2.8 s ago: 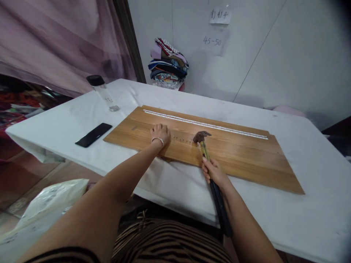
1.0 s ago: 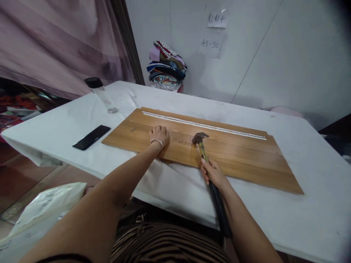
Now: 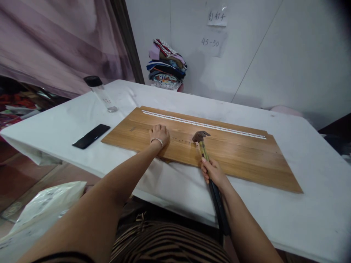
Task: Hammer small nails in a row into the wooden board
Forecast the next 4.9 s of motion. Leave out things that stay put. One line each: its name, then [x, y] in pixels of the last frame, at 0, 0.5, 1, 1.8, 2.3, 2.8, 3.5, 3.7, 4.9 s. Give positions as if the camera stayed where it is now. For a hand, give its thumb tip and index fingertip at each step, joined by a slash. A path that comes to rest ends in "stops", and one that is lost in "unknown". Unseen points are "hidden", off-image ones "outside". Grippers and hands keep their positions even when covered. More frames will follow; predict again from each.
claw hammer with black grip: [211, 177] [210, 177] [211, 177] [210, 177] [210, 177] [210, 177] [210, 177] [211, 176] [220, 170]
right hand: [200, 157]/[203, 164] [200, 158]/[203, 166] [201, 158]/[203, 164] [201, 157]/[203, 164] [200, 157]/[203, 165] [201, 157]/[203, 165] [201, 157]/[202, 164] [203, 156]/[202, 162] [224, 147]/[217, 154]

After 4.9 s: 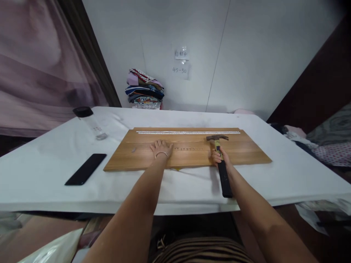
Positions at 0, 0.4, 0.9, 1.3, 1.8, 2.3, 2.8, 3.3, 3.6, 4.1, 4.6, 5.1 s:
claw hammer with black grip: [221, 162] [214, 173] [208, 175] stops
right hand: [219, 143]/[215, 151] [206, 151]/[204, 158] [199, 155]/[200, 160] stops

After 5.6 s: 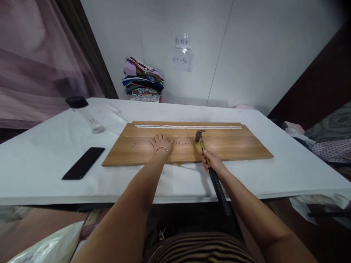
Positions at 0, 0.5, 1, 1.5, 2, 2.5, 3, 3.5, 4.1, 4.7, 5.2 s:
claw hammer with black grip: [211, 168] [210, 168] [211, 168] [211, 167] [211, 167] [211, 167] [211, 167] [211, 168] [211, 168] [187, 165] [177, 170]
left hand: [172, 139]/[165, 137] [172, 138]/[165, 137] [172, 139]/[165, 137] [171, 138]/[165, 137] [170, 138]/[165, 137] [169, 138]/[165, 138] [169, 138]/[165, 138] [169, 138]/[165, 138] [169, 138]/[166, 138] [190, 142]/[190, 149] [190, 139]/[191, 150]
right hand: [201, 149]/[202, 154] [200, 149]/[202, 154] [200, 148]/[202, 154] [200, 148]/[202, 154] [201, 147]/[203, 154] [200, 148]/[202, 154] [201, 149]/[202, 154] [200, 149]/[202, 154] [200, 148]/[202, 154] [183, 147]/[185, 153] [217, 138]/[214, 137]

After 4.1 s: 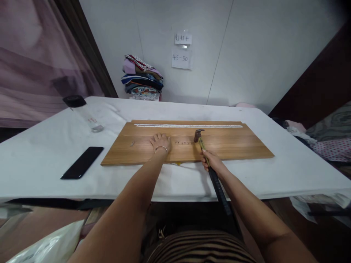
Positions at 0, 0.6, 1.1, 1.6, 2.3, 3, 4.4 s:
claw hammer with black grip: [210, 167] [187, 164] [176, 170] [180, 166] stops
left hand: [168, 137]/[165, 137] [190, 141]/[190, 148] [190, 139]/[190, 149] [192, 137]/[193, 146] stops
right hand: [199, 148]/[202, 154] [183, 146]/[184, 152] [216, 137]/[214, 136] [228, 138]/[229, 137] stops

